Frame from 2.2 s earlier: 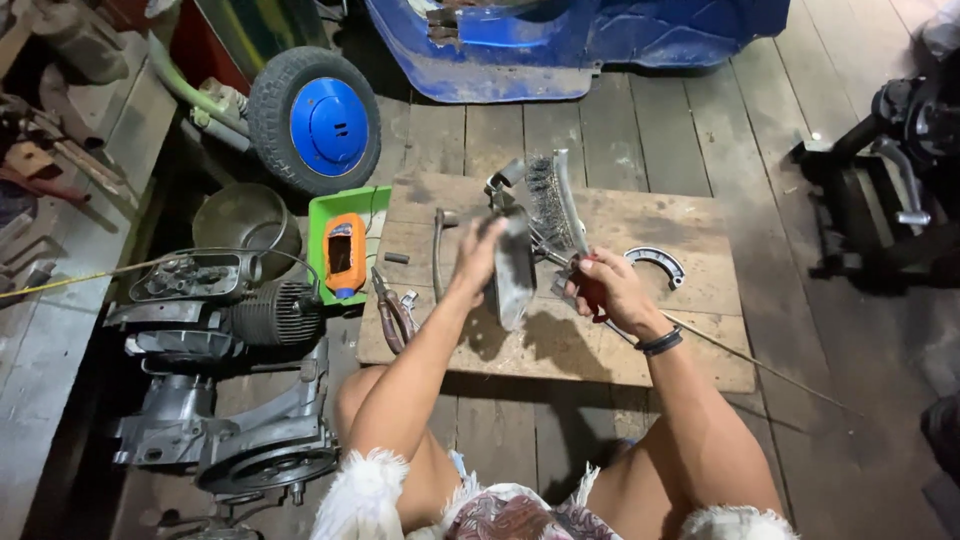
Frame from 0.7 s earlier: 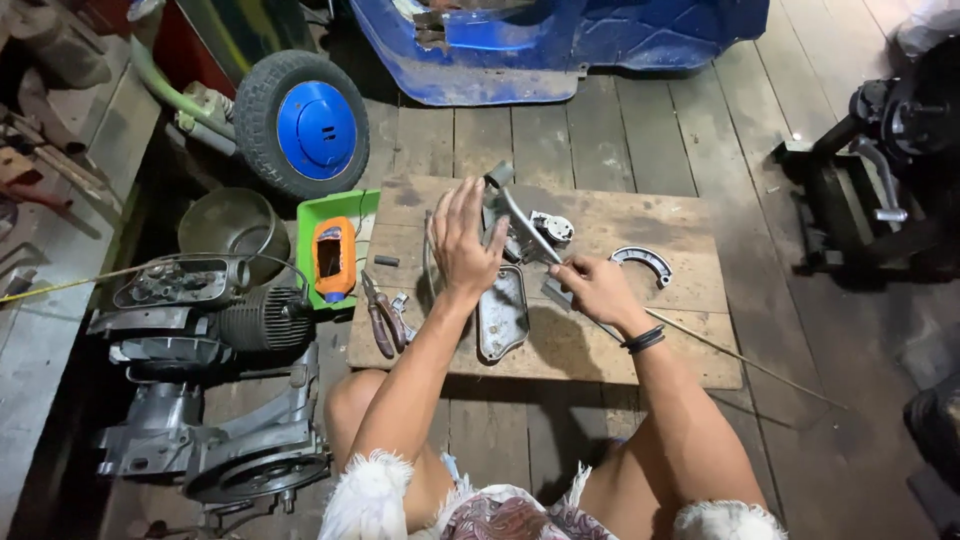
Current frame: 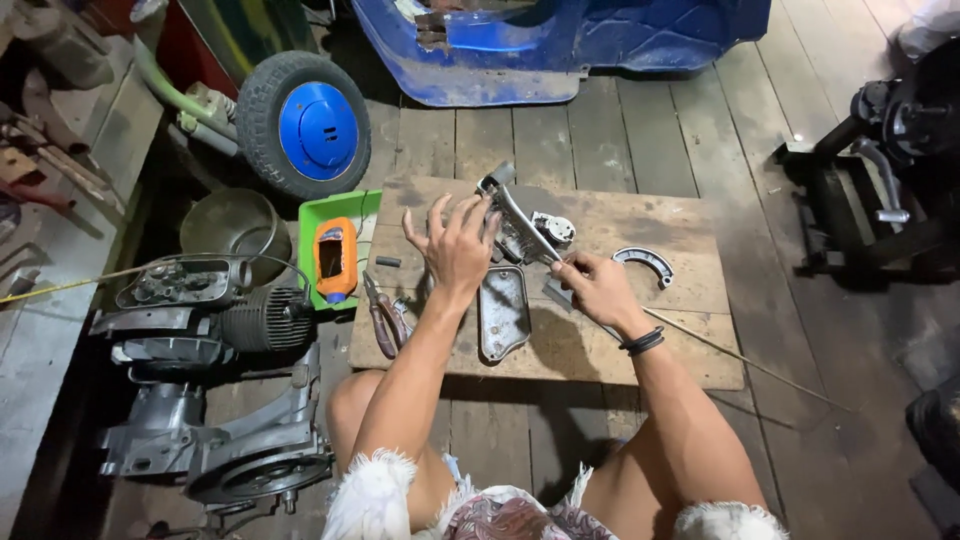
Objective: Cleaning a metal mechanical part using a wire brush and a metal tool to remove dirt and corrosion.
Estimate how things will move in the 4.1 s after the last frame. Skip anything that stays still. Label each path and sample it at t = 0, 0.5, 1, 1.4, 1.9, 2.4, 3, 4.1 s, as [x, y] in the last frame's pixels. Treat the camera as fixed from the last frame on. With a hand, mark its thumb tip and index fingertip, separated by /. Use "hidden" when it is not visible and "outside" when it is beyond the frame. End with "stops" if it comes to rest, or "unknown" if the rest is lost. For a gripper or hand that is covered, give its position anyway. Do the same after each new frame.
left hand: [501, 211]/[491, 198] [495, 207]/[493, 196] [501, 209]/[497, 200] [487, 207]/[486, 201] [487, 214]/[489, 200] [484, 215]/[485, 202] [483, 212]/[484, 203] [479, 209]/[483, 200]

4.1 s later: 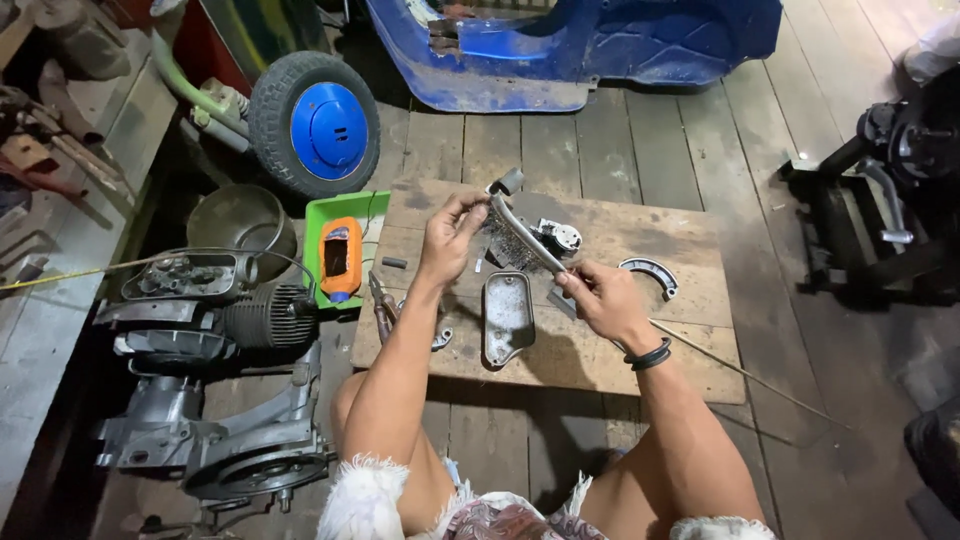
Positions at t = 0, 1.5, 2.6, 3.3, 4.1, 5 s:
wire brush with red handle: [538, 249] [560, 258] [563, 254] [566, 244] [562, 240] [555, 247]
left hand: [486, 210]/[490, 201] [477, 213]/[482, 213] [494, 242]/[495, 238] [493, 219]/[490, 222] [500, 223]/[494, 220] [497, 218]/[494, 205]
right hand: [562, 277]/[565, 292] [588, 279]/[587, 274] [590, 272]/[593, 253] [591, 258]/[605, 246] [585, 263]/[594, 249] [578, 269]/[580, 268]

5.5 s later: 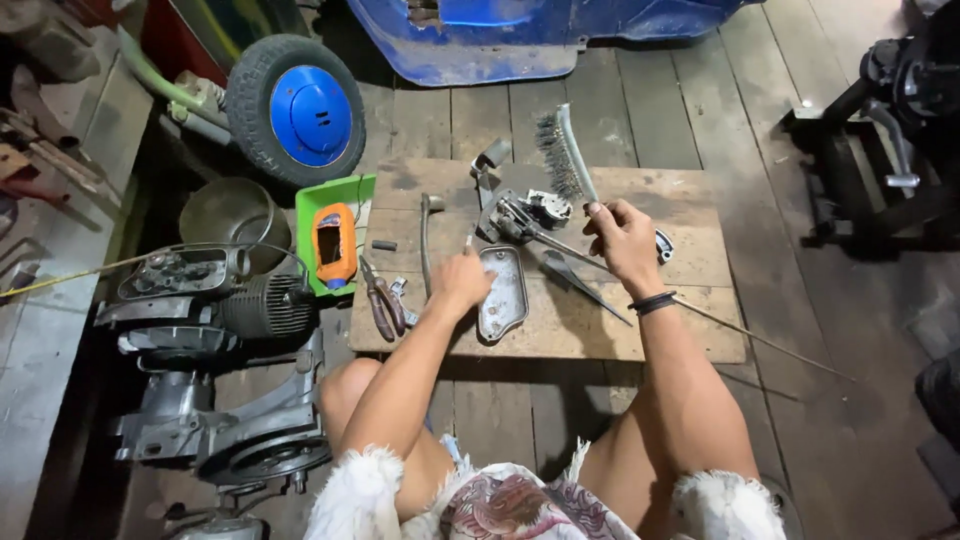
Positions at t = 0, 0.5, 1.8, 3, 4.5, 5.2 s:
gray metal cover: [501, 293] [504, 288] [483, 232] [493, 234] [478, 223] [470, 214]
wire brush with red handle: [578, 177] [590, 175] [556, 201] [552, 194] [550, 194] [584, 176]
left hand: [494, 274]/[467, 254] [482, 280]/[476, 259] [477, 199]/[473, 188] [449, 198]/[467, 198] [442, 201]/[468, 191] [433, 191]/[453, 178]
right hand: [595, 208]/[592, 218] [604, 206]/[600, 216] [522, 257]/[538, 243] [533, 240]/[551, 232] [526, 257]/[537, 241] [571, 224]/[577, 224]

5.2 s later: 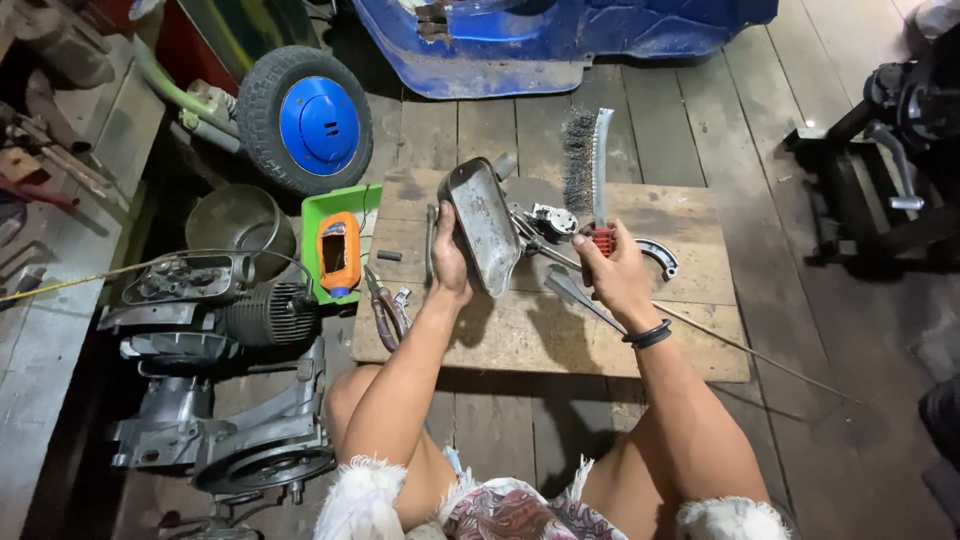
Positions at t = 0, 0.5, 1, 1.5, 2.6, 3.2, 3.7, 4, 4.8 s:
gray metal cover: [482, 226] [475, 222] [471, 223] [469, 222] [449, 212] [461, 210] [460, 211] [478, 217] [484, 218]
wire brush with red handle: [594, 191] [578, 197] [571, 201] [567, 202] [529, 251] [524, 260] [521, 278] [547, 245] [553, 257]
left hand: [444, 202]/[464, 189] [425, 204]/[437, 192] [421, 199]/[432, 185] [442, 195]/[442, 188] [446, 236]/[415, 173] [465, 247]/[447, 165] [458, 242]/[456, 166] [473, 235]/[468, 169] [474, 235]/[479, 167]
right hand: [580, 238]/[585, 238] [566, 244]/[576, 241] [566, 248]/[577, 241] [565, 249]/[576, 242] [557, 266]/[575, 284] [551, 266]/[577, 273] [550, 284]/[578, 287] [566, 267]/[596, 270] [585, 270]/[610, 276]

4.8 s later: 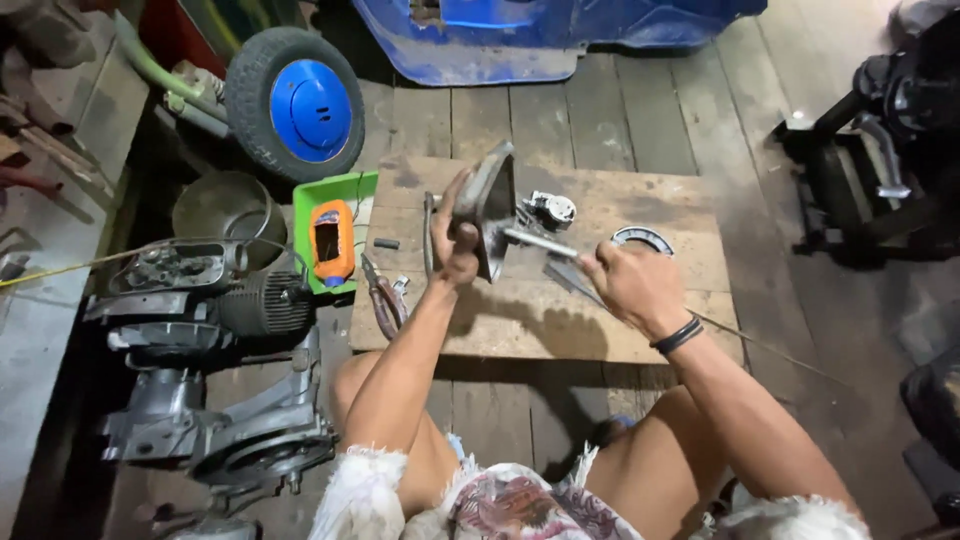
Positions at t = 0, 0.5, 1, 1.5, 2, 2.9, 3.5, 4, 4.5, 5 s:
gray metal cover: [486, 206] [490, 208] [494, 208] [490, 208] [486, 206] [490, 202] [496, 206] [495, 203] [493, 203] [464, 193]
wire brush with red handle: [552, 246] [550, 246] [556, 244] [559, 243] [555, 237] [548, 267] [541, 278] [551, 271] [563, 248] [642, 210]
left hand: [477, 222]/[480, 154] [482, 227]/[484, 158] [484, 222]/[488, 153] [461, 209]/[479, 153] [460, 213]/[475, 153] [470, 198]/[470, 160] [474, 213]/[496, 173] [476, 197]/[492, 151] [471, 196]/[484, 162] [423, 168]/[445, 152]
right hand: [585, 260]/[608, 266] [584, 261]/[609, 268] [587, 259]/[614, 266] [592, 257]/[619, 264] [586, 250]/[614, 258] [574, 278]/[605, 283] [573, 290]/[602, 296] [574, 284]/[605, 291] [592, 261]/[617, 267] [657, 224]/[633, 259]

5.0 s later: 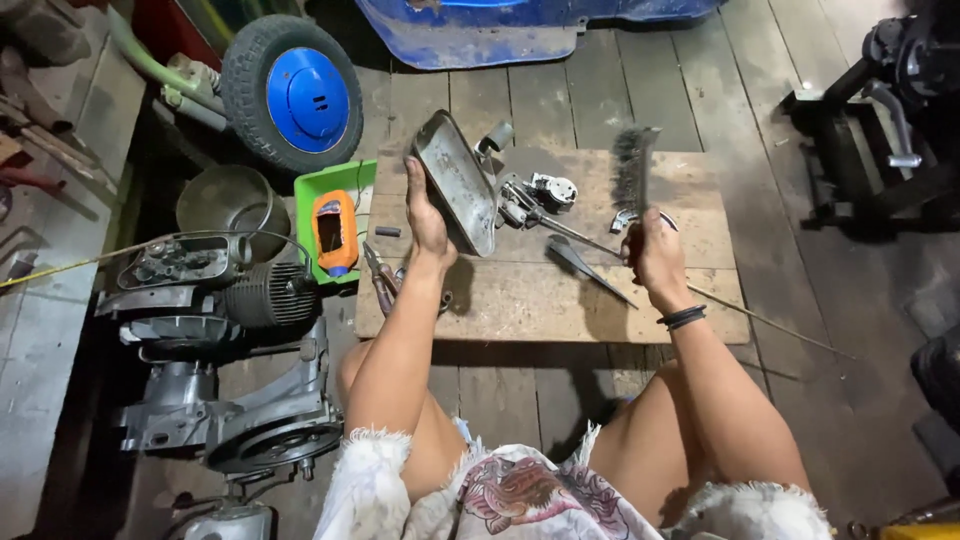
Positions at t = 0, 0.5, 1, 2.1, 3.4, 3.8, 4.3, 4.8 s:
gray metal cover: [454, 181] [460, 190] [470, 204] [501, 233] [488, 217] [452, 196] [467, 200] [482, 208]
wire brush with red handle: [638, 192] [597, 198] [590, 195] [649, 196] [637, 185] [591, 184] [611, 178] [602, 180]
left hand: [410, 157]/[433, 140] [431, 174]/[428, 142] [428, 167]/[459, 169] [482, 186]/[504, 195] [467, 175]/[447, 171] [410, 158]/[433, 154] [421, 163]/[452, 158] [444, 174]/[470, 167]
right hand: [653, 206]/[630, 242] [613, 221]/[607, 251] [608, 221]/[600, 247] [627, 218]/[631, 238] [599, 207]/[612, 232] [565, 216]/[570, 238] [588, 202]/[571, 223] [575, 215]/[572, 238]

